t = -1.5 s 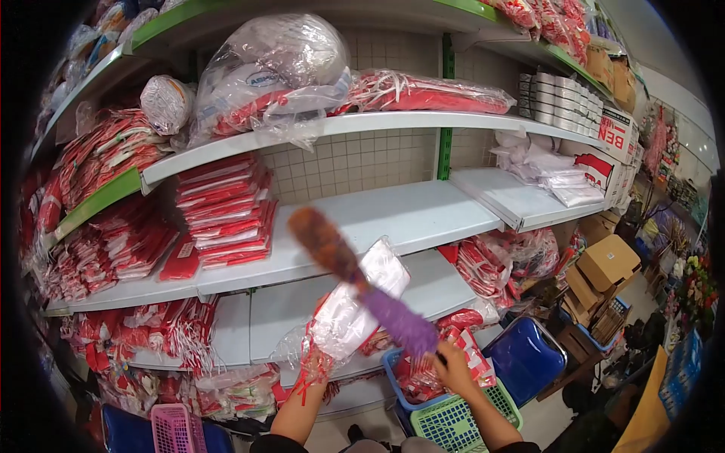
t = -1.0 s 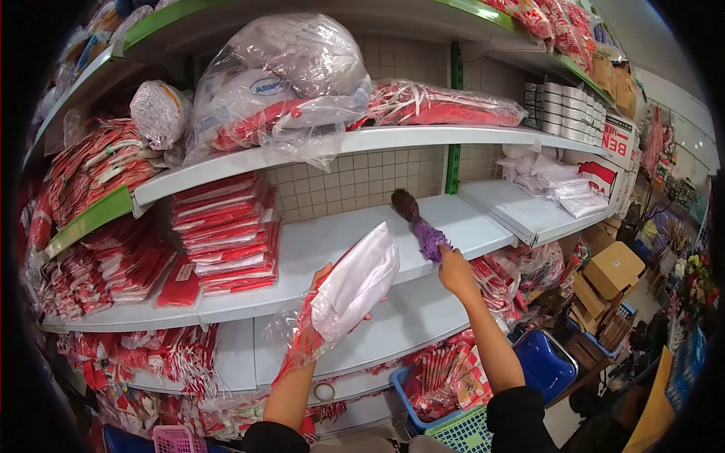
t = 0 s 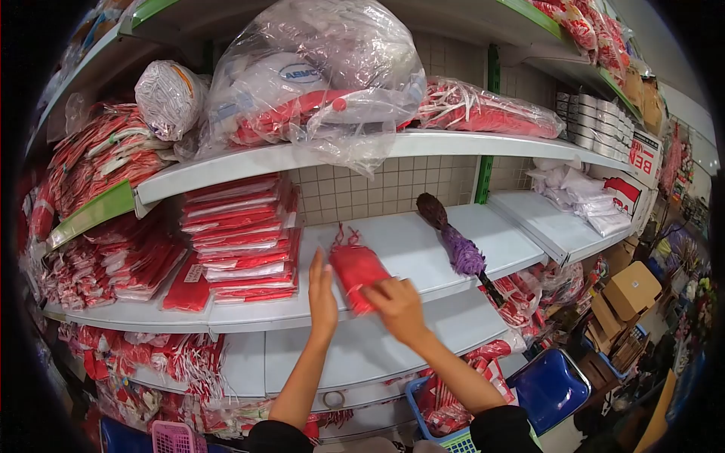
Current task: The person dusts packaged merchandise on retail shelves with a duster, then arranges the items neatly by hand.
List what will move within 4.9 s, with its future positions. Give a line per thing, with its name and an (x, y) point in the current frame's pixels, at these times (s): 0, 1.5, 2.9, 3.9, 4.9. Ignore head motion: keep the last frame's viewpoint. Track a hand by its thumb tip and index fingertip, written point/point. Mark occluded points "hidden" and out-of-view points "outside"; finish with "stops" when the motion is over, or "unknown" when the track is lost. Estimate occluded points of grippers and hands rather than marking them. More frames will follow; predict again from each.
plain red and white flag packet: (359, 275) (334, 252) stops
red packet with gold eagle emblem: hidden hidden (495, 399) (540, 369) (423, 277)
left hand: (329, 268)/(332, 255) (335, 285)/(330, 267) (478, 409)/(478, 397) (531, 347)/(543, 344) (387, 257)/(395, 256)
right hand: (379, 302)/(372, 286) (343, 289)/(342, 261) (477, 433)/(485, 420) (557, 385)/(560, 365) (481, 287)/(491, 270)

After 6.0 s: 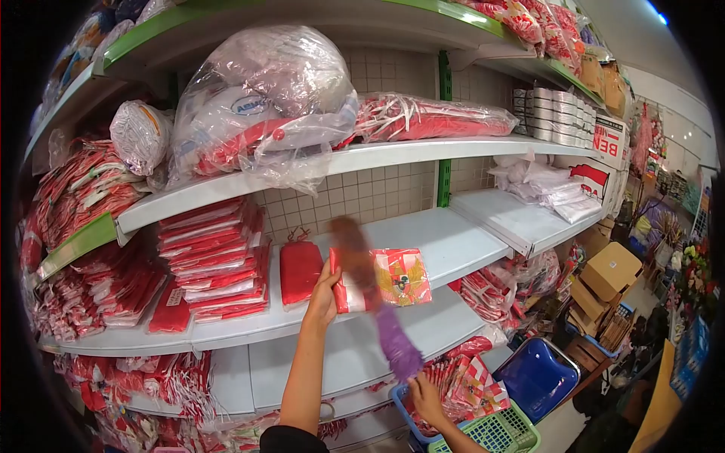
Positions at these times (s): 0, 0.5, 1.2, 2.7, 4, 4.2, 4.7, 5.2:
purple and brown feather duster: (389, 323) (382, 350) (431, 292) (472, 253) (416, 315) (392, 328) (401, 329) (380, 289)
red packet with gold eagle emblem: (385, 279) (384, 279) (375, 280) (417, 316) (347, 272) stops
left hand: (336, 266)/(340, 256) (301, 261)/(336, 259) (311, 257)/(339, 255) (385, 301)/(378, 273) (338, 273)/(356, 264) (338, 273)/(356, 263) (339, 267)/(355, 261) (336, 266)/(356, 259)
right hand: (412, 378)/(414, 384) (414, 401)/(417, 401) (445, 351)/(446, 352) (462, 339)/(457, 321) (431, 380)/(436, 380) (425, 389)/(431, 389) (426, 393)/(432, 391) (416, 357)/(424, 354)

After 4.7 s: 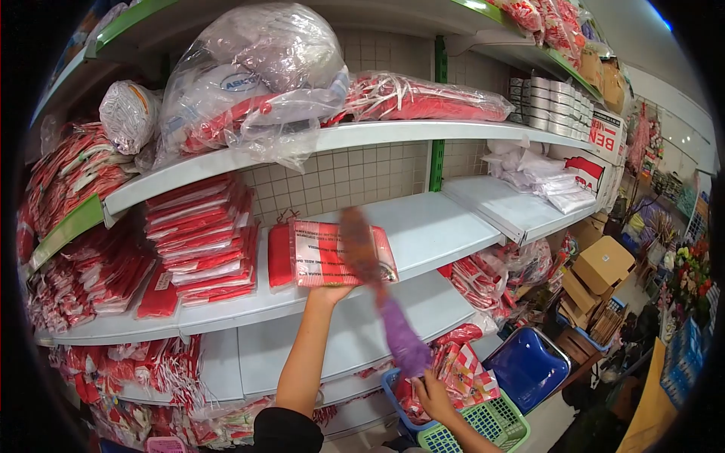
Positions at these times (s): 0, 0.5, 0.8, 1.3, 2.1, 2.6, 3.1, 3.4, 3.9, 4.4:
purple and brown feather duster: (390, 314) (369, 272) (360, 288) (413, 252) (421, 241) stops
red packet with gold eagle emblem: (338, 254) (339, 258) (344, 257) (346, 256) (343, 245) (353, 248) (342, 237) (344, 234) (369, 243) (369, 243)
left hand: (327, 249)/(344, 243) (324, 247)/(344, 240) (322, 252)/(340, 244) (328, 251)/(345, 244) (320, 234)/(355, 240) (343, 270)/(332, 251) (345, 271)/(334, 257) (347, 273)/(334, 255) (348, 276)/(338, 250) (434, 385)/(440, 368)
right hand: (415, 380)/(421, 378) (405, 342)/(413, 340) (395, 355)/(402, 353) (432, 311)/(442, 297) (383, 261)/(377, 244) (373, 243)/(379, 228) (346, 262)/(351, 249) (345, 261)/(349, 245) (367, 273)/(366, 257) (459, 384)/(462, 377)

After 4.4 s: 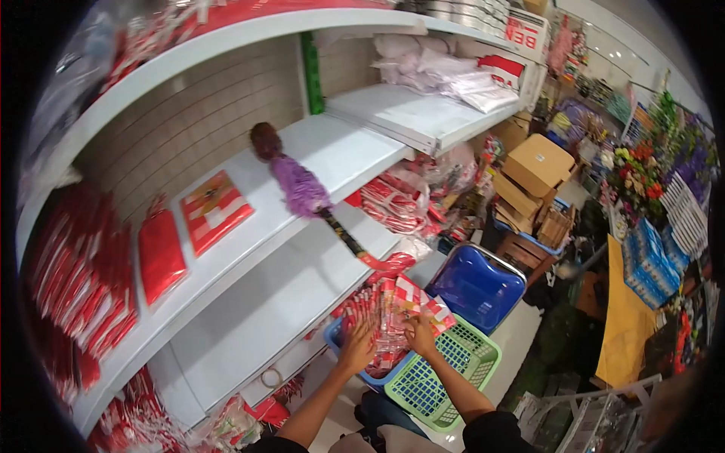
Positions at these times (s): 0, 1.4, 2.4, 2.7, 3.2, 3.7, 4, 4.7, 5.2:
purple and brown feather duster: (304, 193) (304, 193) (304, 193) (303, 180) (267, 283) (267, 275) (265, 281) (215, 284) (256, 306)
red packet with gold eagle emblem: (408, 306) (439, 302) (275, 318) (195, 257) (209, 265) (208, 262) (205, 260) (217, 252) (212, 259)
left hand: (375, 344)/(375, 323) (380, 323)/(385, 319) (213, 317)/(244, 300) (170, 273)/(175, 239) (175, 244)/(175, 220) (162, 243)/(178, 227) (159, 243)/(182, 231) (129, 265)/(163, 228) (130, 253)/(166, 227)
right hand: (405, 330)/(405, 321) (452, 303)/(446, 300) (333, 179)/(356, 190) (318, 235)/(323, 231) (310, 361)/(314, 364) (306, 358)/(311, 363) (297, 366)/(302, 371) (254, 365)/(261, 369) (305, 369)/(310, 370)

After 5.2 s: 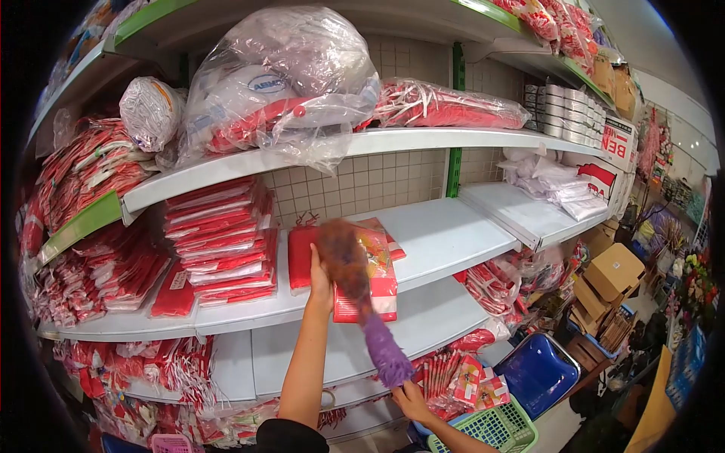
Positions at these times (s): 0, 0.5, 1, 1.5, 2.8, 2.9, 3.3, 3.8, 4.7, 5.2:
purple and brown feather duster: (373, 326) (390, 278) (422, 309) (460, 237) (362, 315) (366, 321) (389, 324) (374, 308) (443, 237) (446, 248)
red packet with gold eagle emblem: (372, 275) (357, 272) (368, 273) (422, 314) (385, 289) (377, 292) (339, 295) (384, 303) (367, 304) (376, 289)
left hand: (311, 243)/(341, 239) (320, 242)/(345, 240) (351, 258)/(349, 243) (408, 294)/(403, 275) (331, 294)/(361, 286) (321, 291)/(350, 282) (314, 286)/(343, 275) (335, 304)/(367, 293) (328, 294)/(358, 281) (357, 280)/(381, 273)
right hand: (393, 385)/(396, 388) (388, 348)/(388, 351) (428, 371)/(432, 373) (433, 338)/(436, 323) (410, 378)/(414, 380) (410, 386)/(414, 387) (411, 399)/(416, 400) (417, 373)/(422, 378) (463, 276)/(473, 267) (388, 353)/(392, 316)

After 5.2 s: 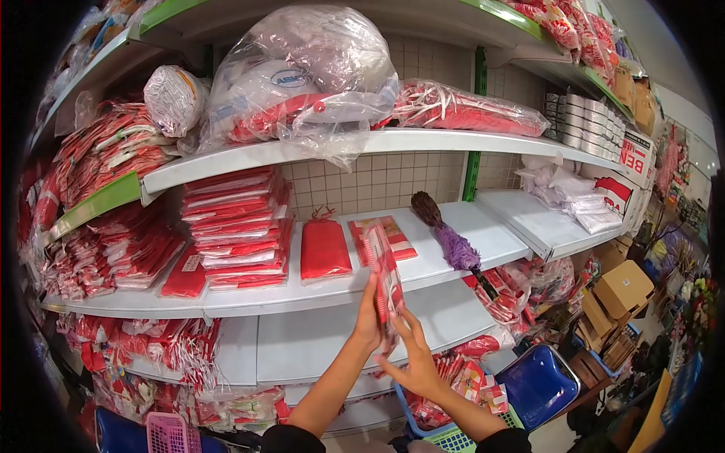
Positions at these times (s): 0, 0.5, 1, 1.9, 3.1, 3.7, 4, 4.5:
red packet with gold eagle emblem: (384, 285) (395, 215) (380, 236) (373, 238) stops
red packet with gold eagle emblem: hidden hidden hidden (494, 368) (483, 385) (486, 389) (464, 378) (402, 276)
left hand: (366, 275)/(390, 270) (379, 235)/(367, 212) (370, 248)/(374, 231) (470, 359)/(479, 351) (463, 410)/(471, 400) (461, 357)/(469, 361) (443, 352)/(457, 357) (383, 257)/(398, 257)
right hand: (389, 348)/(396, 312) (427, 239)/(428, 219) (401, 245)/(405, 239) (459, 376)/(466, 366) (482, 404)/(488, 395) (503, 378)/(490, 376) (475, 344)/(467, 333) (470, 275)/(477, 255)

